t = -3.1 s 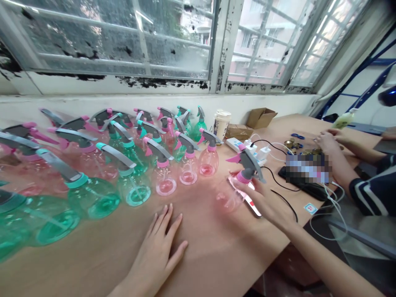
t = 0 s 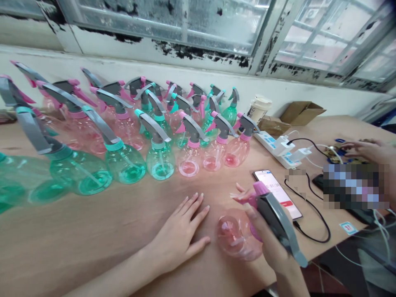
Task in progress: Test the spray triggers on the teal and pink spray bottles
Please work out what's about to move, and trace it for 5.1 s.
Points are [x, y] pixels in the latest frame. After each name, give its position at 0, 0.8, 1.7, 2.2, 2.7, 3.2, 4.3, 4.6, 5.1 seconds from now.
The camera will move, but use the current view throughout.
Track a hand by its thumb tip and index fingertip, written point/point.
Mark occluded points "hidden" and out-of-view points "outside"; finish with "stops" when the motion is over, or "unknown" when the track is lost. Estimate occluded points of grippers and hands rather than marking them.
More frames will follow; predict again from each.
pink spray bottle: [246, 227] [236, 225] [236, 224] [238, 225] [237, 224] stops
right hand: [241, 206]/[237, 203] [230, 206]/[226, 188] [229, 206]/[225, 192] [228, 207]/[224, 188] [231, 205]/[226, 204] [226, 208]/[226, 184] [228, 207]/[225, 188] [227, 205]/[224, 192] unknown

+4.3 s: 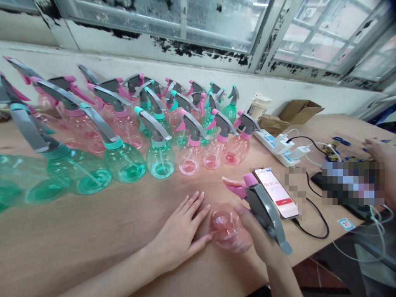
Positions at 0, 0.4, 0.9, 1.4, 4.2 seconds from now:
left hand: [211, 238]/[211, 209] [211, 239]/[210, 209] [210, 236]/[211, 210] [209, 236]/[210, 208] outside

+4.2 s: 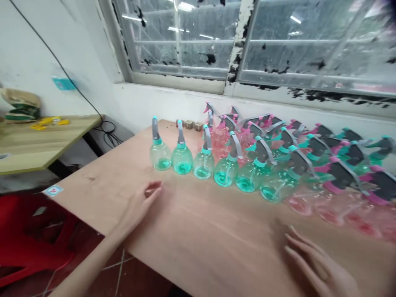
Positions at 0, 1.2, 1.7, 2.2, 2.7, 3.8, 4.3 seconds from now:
teal spray bottle: [160, 153] hidden [295, 234] [304, 237] [310, 243] [337, 228] [331, 228]

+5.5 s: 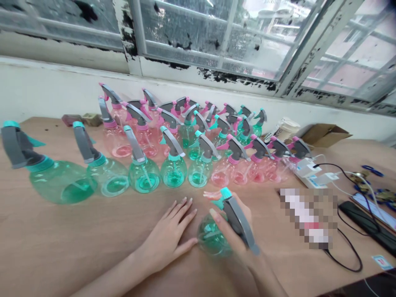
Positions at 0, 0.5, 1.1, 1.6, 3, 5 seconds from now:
teal spray bottle: [218, 230] [219, 230] [217, 231] [216, 232] [216, 233] outside
left hand: [197, 241]/[198, 212] [198, 241]/[198, 213] [198, 242]/[198, 213] [198, 241]/[198, 213] [195, 237]/[198, 213] outside
right hand: [214, 213]/[210, 201] [217, 214]/[211, 191] [216, 215]/[212, 197] [215, 214]/[211, 200] [213, 214]/[212, 190] [29, 200]/[41, 179]

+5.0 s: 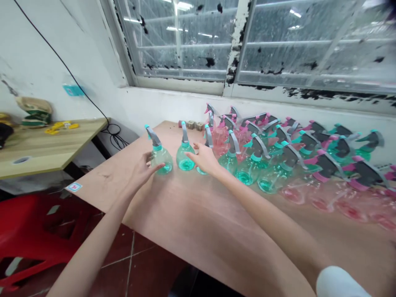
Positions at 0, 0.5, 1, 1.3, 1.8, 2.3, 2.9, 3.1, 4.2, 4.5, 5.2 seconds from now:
teal spray bottle: [160, 157] [163, 151] [166, 145] stops
teal spray bottle: [186, 153] [183, 163] [180, 175] [228, 223] [300, 239] [314, 232] [299, 219] [301, 220] [312, 218] [317, 218] [317, 220]

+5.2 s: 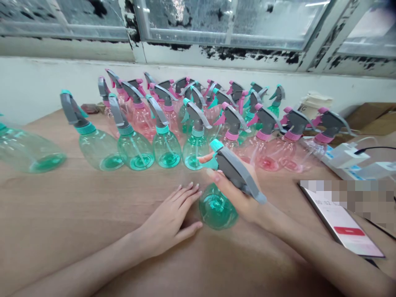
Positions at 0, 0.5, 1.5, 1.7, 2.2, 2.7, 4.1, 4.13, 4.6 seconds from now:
teal spray bottle: [220, 200] [220, 207] [218, 205] [218, 205] [221, 210] [219, 208] [42, 183] [41, 180] [57, 159]
left hand: [202, 226]/[205, 194] [201, 226]/[204, 195] [199, 224]/[204, 195] [200, 224]/[205, 195] [200, 225]/[203, 198] [199, 224]/[205, 197] [48, 196]/[25, 176] [47, 191]/[26, 172] [61, 166]/[46, 154]
right hand: [209, 176]/[207, 165] [207, 181]/[214, 183] [204, 184]/[205, 170] [205, 184]/[204, 167] [211, 184]/[216, 188] [207, 186]/[205, 171] [126, 232]/[124, 218] [127, 232]/[125, 220] [140, 229]/[141, 222]

